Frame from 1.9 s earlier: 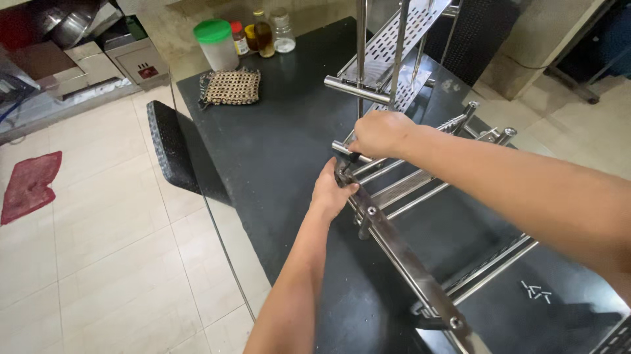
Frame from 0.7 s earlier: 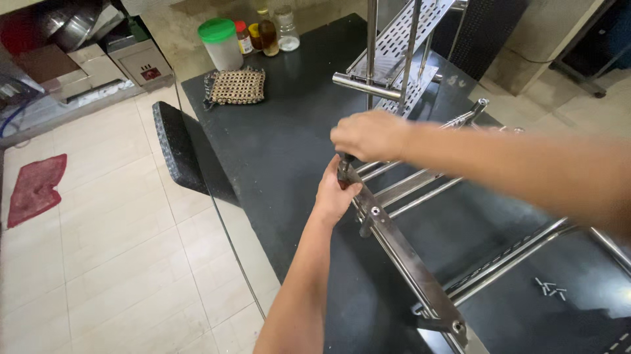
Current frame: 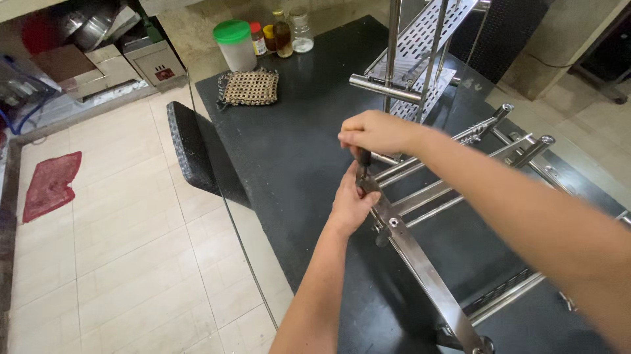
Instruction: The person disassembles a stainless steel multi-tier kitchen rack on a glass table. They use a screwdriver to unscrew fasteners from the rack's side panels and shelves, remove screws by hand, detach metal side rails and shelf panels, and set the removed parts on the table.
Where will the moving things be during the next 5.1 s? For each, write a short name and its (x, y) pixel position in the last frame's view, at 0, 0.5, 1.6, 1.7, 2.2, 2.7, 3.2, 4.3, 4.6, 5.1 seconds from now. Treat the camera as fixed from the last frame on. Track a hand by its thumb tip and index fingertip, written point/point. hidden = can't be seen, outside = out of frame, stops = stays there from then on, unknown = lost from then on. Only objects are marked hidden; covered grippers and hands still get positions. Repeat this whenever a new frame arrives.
flat steel side rail: (426, 272) (423, 276) (418, 276) (415, 274) (411, 278) (407, 280) (401, 277) (407, 274) stops
left hand: (377, 196)/(354, 162) (374, 191)/(350, 159) (366, 166)/(364, 153) (371, 168)/(367, 158) (369, 169)/(367, 160) (373, 173)/(355, 159) (354, 179)/(357, 176) stops
right hand: (339, 140)/(347, 150) (360, 171)/(352, 156) (365, 160)/(362, 151) (358, 162)/(370, 151) (356, 156)/(370, 148) (359, 162)/(368, 153) (347, 157)/(358, 151) (371, 160)/(357, 151) (354, 156)/(368, 146) (352, 150)/(366, 140)

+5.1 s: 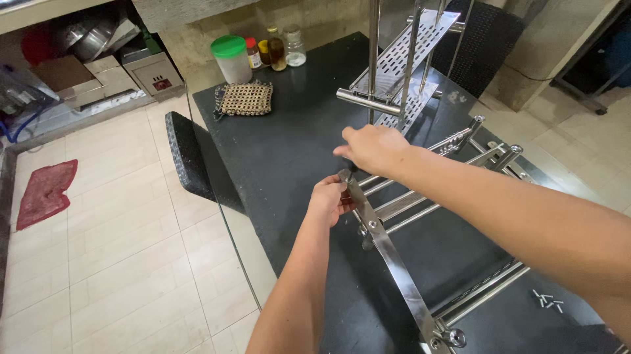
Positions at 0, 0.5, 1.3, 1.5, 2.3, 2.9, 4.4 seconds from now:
black-handled screwdriver: (353, 168) (350, 166) (357, 169) (367, 158) (437, 181) (527, 201) outside
flat steel side rail: (397, 272) (396, 272) (397, 274) (395, 271) (434, 287) (491, 325) (600, 217)
left hand: (343, 183)/(349, 177) (342, 182)/(350, 177) (352, 181)/(358, 179) (358, 178)/(362, 178) (410, 173)/(410, 169) (496, 190)/(492, 187) outside
right hand: (341, 154)/(355, 145) (344, 155)/(355, 150) (362, 161)/(342, 148) (368, 156)/(354, 137) (429, 186)/(428, 172) (517, 208)/(518, 198) outside

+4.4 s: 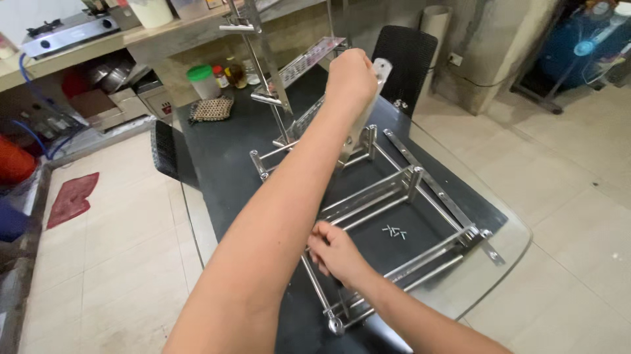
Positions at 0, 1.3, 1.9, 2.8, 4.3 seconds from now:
black-handled screwdriver: (342, 298) (474, 206) hidden hidden hidden
flat steel side rail: (353, 138) (434, 195) (428, 187) (434, 161) (434, 161)
steel multi-tier rack: (367, 206) (367, 206) (348, 211) (366, 123) (310, 129)
left hand: (377, 72)/(371, 69) (403, 201)/(389, 200) (345, 204)/(346, 202) (347, 164)/(351, 160) (241, 152)/(240, 142)
right hand: (308, 237)/(306, 242) (438, 186)/(439, 191) (428, 184)/(432, 187) (438, 116)/(434, 120) (294, 205)/(306, 199)

